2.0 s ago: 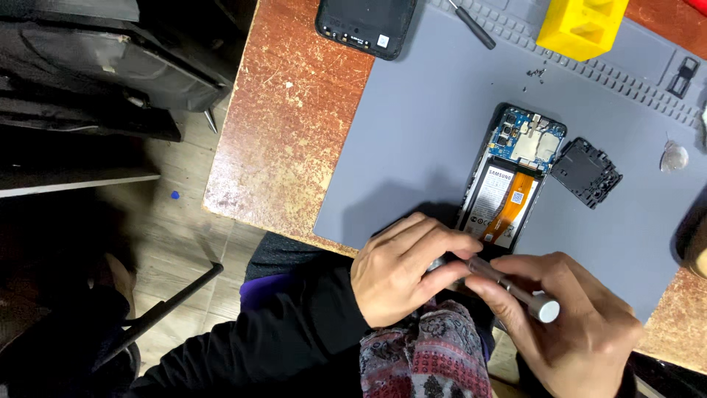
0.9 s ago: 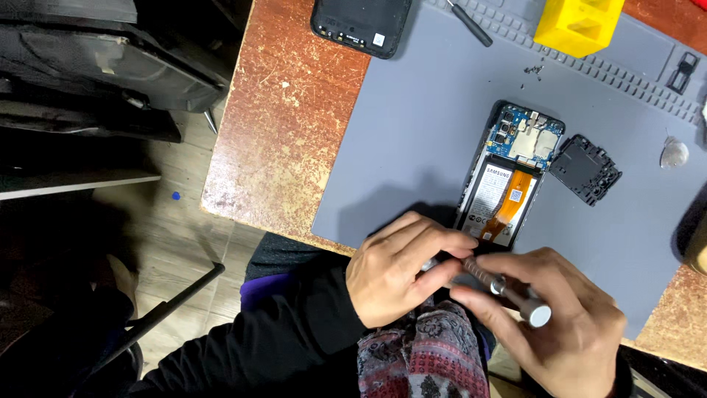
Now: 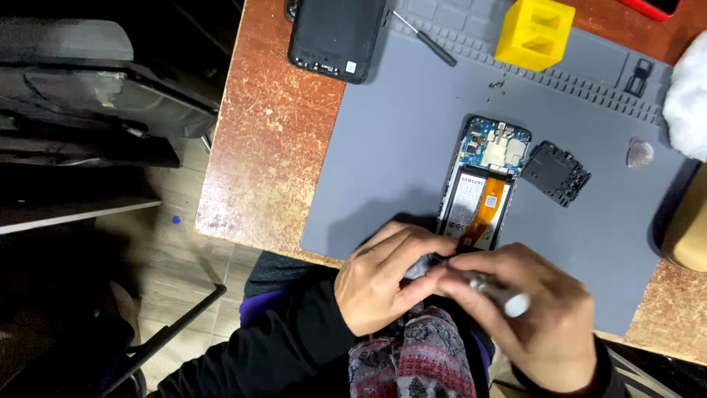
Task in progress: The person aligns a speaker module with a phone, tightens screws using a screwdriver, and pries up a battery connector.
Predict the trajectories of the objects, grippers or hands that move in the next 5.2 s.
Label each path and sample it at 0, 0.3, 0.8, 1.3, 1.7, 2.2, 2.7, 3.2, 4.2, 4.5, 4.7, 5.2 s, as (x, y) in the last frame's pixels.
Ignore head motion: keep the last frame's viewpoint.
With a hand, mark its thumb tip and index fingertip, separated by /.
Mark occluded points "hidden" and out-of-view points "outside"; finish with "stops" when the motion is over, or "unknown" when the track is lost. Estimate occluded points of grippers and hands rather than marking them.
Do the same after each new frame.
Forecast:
silver precision screwdriver: (486, 286) (601, 181) (568, 115) (585, 143) (554, 260) (517, 268) (516, 267) (516, 266) (518, 266) stops
left hand: (445, 265)/(448, 247) (446, 252)/(443, 224) (444, 244)/(444, 221) (443, 243)/(445, 223) (442, 249)/(449, 225) (446, 252)/(452, 227) (445, 253)/(451, 229) (445, 254)/(452, 231) (449, 253)/(453, 231) stops
right hand: (449, 284)/(462, 263) (583, 177)/(583, 173) (545, 109)/(549, 108) (567, 140)/(569, 135) (534, 258)/(529, 245) (509, 269)/(504, 259) (508, 266)/(502, 258) (508, 264)/(502, 255) (508, 264)/(505, 257) (509, 263)/(505, 256) (508, 264)/(505, 257) (507, 267)/(504, 265)

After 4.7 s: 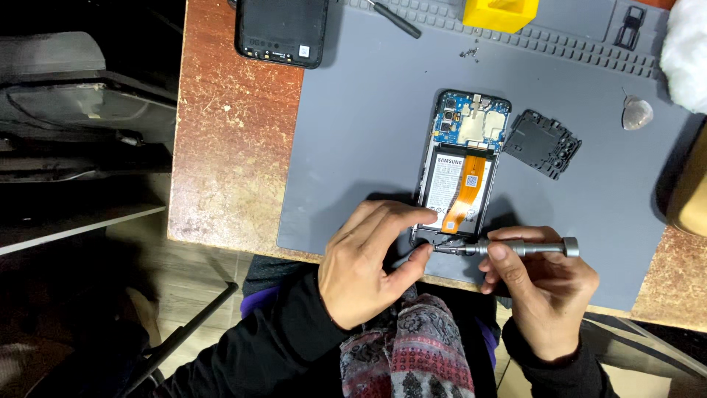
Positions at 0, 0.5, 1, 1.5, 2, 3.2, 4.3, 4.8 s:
silver precision screwdriver: (507, 249) (508, 251) (509, 252) (509, 250) (509, 250) (511, 273) (484, 290) (481, 290)
left hand: (427, 242)/(429, 217) (428, 241)/(432, 217) (431, 240)/(432, 215) (431, 240)/(433, 215) (431, 240)/(432, 215) (426, 235)/(431, 214) (447, 265)/(457, 245) (445, 259)/(447, 249)
right hand: (495, 246)/(493, 239) (493, 249)/(492, 247) (495, 247)/(494, 247) (495, 246)/(493, 247) (495, 244)/(493, 245) (475, 261)/(497, 251) (442, 272)/(476, 268) (448, 275)/(470, 272)

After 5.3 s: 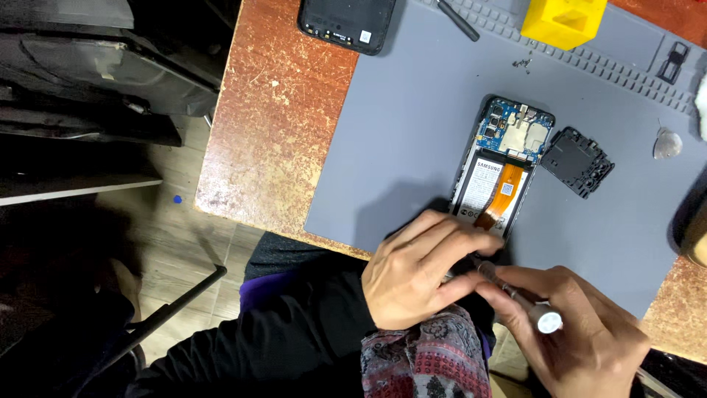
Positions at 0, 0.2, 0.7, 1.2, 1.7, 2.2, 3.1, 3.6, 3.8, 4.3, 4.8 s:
silver precision screwdriver: (516, 294) (510, 297) (515, 292) (510, 294) (511, 298) (523, 292) (518, 294) (521, 291) (514, 292) (655, 207) (626, 106)
left hand: (482, 261)/(494, 242) (475, 260)/(493, 245) (480, 263)/(491, 245) (477, 260)/(487, 248) (475, 261)/(487, 244) (482, 265)/(489, 247) (483, 270)/(493, 246) (478, 267)/(491, 251) (485, 271)/(491, 250) (481, 243)/(479, 218) (469, 224)/(471, 212)
right hand: (480, 291)/(497, 277) (472, 295)/(499, 276) (474, 295)/(492, 269) (474, 287)/(506, 275) (472, 299)/(492, 272) (486, 278)/(511, 273) (478, 285)/(497, 279) (479, 289)/(500, 274) (479, 284)/(498, 272) (619, 193)/(620, 198) (614, 98)/(615, 95)

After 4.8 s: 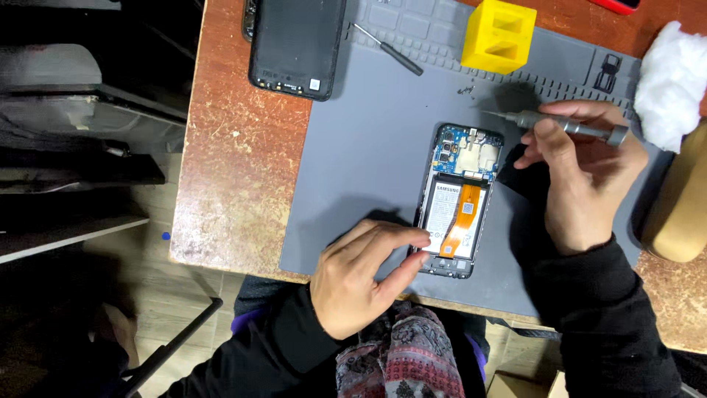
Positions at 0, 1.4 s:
silver precision screwdriver: (556, 124) (550, 264)
right hand: (543, 119)/(546, 113) (542, 260)/(538, 252)

